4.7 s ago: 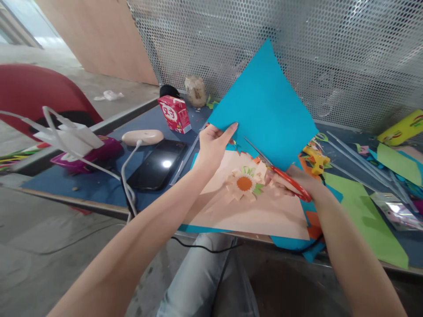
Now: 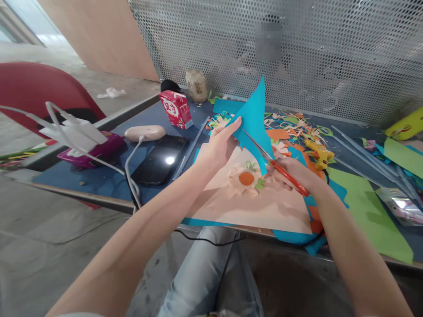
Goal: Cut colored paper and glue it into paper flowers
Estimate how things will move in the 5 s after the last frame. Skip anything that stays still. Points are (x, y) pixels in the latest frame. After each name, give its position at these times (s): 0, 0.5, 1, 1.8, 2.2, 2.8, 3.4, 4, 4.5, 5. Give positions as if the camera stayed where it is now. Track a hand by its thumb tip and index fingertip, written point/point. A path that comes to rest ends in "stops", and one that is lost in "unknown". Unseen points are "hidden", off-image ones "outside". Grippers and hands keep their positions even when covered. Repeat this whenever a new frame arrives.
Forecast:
blue paper sheet: (253, 122) (254, 124) (254, 128) (254, 133) (255, 140) (259, 143) (264, 146) (261, 147) (267, 151) (272, 150)
scissors with red and yellow handles: hidden (276, 164) (275, 164) (275, 164) (274, 165) (276, 162) (276, 163) (282, 154) (296, 147) (306, 146)

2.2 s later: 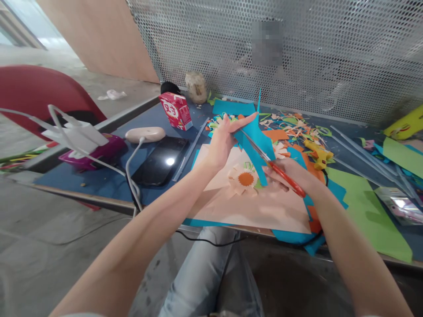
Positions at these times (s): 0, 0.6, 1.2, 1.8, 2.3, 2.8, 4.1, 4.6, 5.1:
blue paper sheet: (254, 141) (258, 144) (263, 147) (260, 147) (266, 151) (271, 150) (251, 149) stops
scissors with red and yellow handles: (273, 166) (275, 163) (274, 163) (280, 155) (295, 147) (304, 146) (277, 159) hidden hidden
left hand: (225, 109)/(257, 116) (247, 124)/(243, 115) (254, 137)/(245, 120) (252, 132)/(243, 121) (273, 148)/(266, 144) (284, 142)/(273, 134) (257, 122)/(251, 126) (256, 120)/(249, 126) (249, 116)/(243, 123)
right hand: (258, 173)/(273, 178) (262, 169)/(273, 174) (263, 166)/(276, 174) (264, 160)/(273, 165) (272, 153)/(281, 154) (276, 151)/(289, 158) (262, 160)/(269, 166) unknown

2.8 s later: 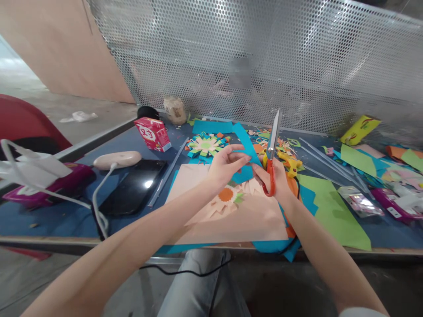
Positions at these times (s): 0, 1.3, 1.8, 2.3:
blue paper sheet: (243, 165) (226, 165) stops
scissors with red and yellow handles: (270, 158) (252, 171) hidden hidden
left hand: (253, 157)/(244, 151) (229, 142)/(224, 145) (228, 140)/(222, 145) (222, 137)/(217, 142)
right hand: (247, 165)/(260, 170) (238, 174)/(246, 179) unknown

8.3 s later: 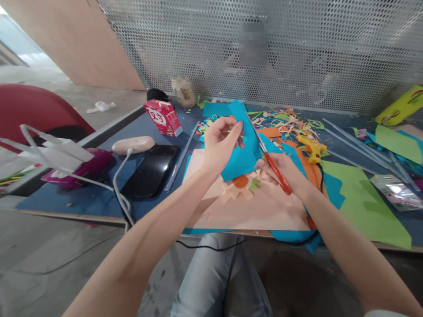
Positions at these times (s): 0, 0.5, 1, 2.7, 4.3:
scissors with red and yellow handles: (268, 159) (269, 159) (268, 159) (270, 158) (280, 148)
left hand: (248, 121)/(239, 129) (251, 124)/(242, 133) (245, 118)/(240, 131) (247, 124)/(239, 135) (234, 117)/(231, 127)
right hand: (254, 160)/(263, 170) (254, 160)/(266, 170) (252, 162)/(261, 169) (253, 160)/(264, 169) (267, 147)/(279, 159)

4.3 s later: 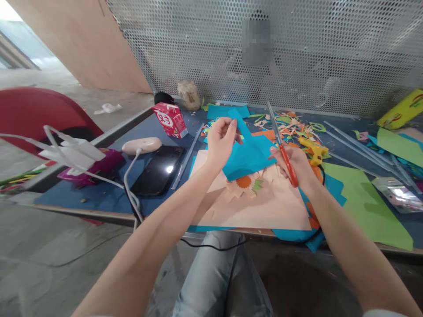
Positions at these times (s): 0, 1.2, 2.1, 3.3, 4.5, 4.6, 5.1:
blue paper sheet: (246, 155) (238, 157) (245, 156) (250, 158) (249, 157) (249, 160) (236, 110)
scissors with red and yellow handles: (282, 150) (280, 154) (280, 154) hidden (282, 134) (285, 133) (311, 119)
narrow blue paper strip: hidden (224, 127) (236, 124) (267, 143) (269, 150) (270, 149) (281, 140)
left hand: (238, 120)/(235, 129) (216, 123)/(216, 125) (240, 132)/(233, 126) (249, 142)/(250, 141) (246, 155)/(240, 136) (244, 153)/(242, 136) (214, 117)/(215, 116)
right hand: (269, 148)/(280, 160) (247, 161)/(244, 160) (279, 119)/(277, 119) unknown

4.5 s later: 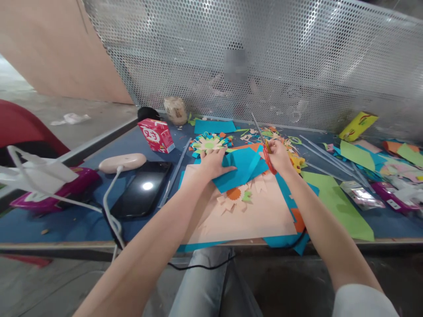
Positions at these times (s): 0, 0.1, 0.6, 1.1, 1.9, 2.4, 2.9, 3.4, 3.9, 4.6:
blue paper sheet: (237, 169) (237, 172) (224, 127) (202, 126) (254, 141) (277, 128) (279, 126) (277, 126) (264, 133) (209, 111)
scissors with red and yellow handles: (266, 148) (268, 147) (288, 136) (279, 148) (279, 140) (300, 138) (302, 137) (302, 137) (291, 136) (285, 137)
peach paper flower with orange center: (233, 194) (233, 194) (233, 194) (233, 194) (233, 194) (235, 198) (208, 134) (215, 147) (222, 152) (222, 152)
narrow blue paper strip: (255, 162) (257, 162) (265, 154) (273, 175) (270, 182) stops
left hand: (234, 168)/(228, 150) (232, 165)/(230, 149) (204, 133)/(204, 132) (189, 136)/(185, 135) (238, 151)/(233, 145) (228, 197)/(227, 186) (200, 136)/(190, 129) (209, 145)/(202, 140) (229, 142)/(229, 142) (212, 134)/(199, 118)
right hand: (257, 151)/(268, 146) (257, 150)/(268, 145) (273, 139)/(284, 139) (268, 159)/(275, 148) (266, 144)/(279, 140) (289, 136)/(298, 136) (292, 135)/(300, 136) (292, 134)/(300, 137) (280, 137)/(290, 136) (270, 144)/(284, 139)

